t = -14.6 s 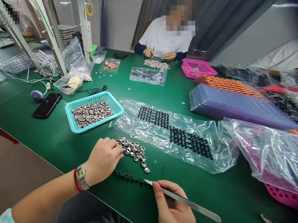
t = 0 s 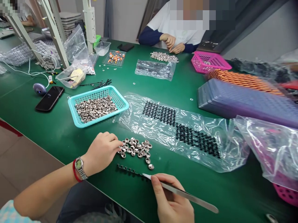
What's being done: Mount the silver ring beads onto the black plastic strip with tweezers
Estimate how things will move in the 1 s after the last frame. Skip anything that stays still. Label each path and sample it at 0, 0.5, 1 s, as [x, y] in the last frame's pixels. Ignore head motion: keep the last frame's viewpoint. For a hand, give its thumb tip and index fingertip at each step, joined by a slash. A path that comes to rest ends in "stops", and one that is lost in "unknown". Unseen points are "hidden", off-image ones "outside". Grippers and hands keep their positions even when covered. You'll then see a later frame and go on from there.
metal tweezers: [181, 193] [181, 193] [167, 184]
left hand: [119, 145]/[121, 148] [128, 171]/[132, 175] [127, 171]/[131, 176]
right hand: [152, 174]/[152, 180] [151, 174]/[151, 179] [144, 169]/[144, 175]

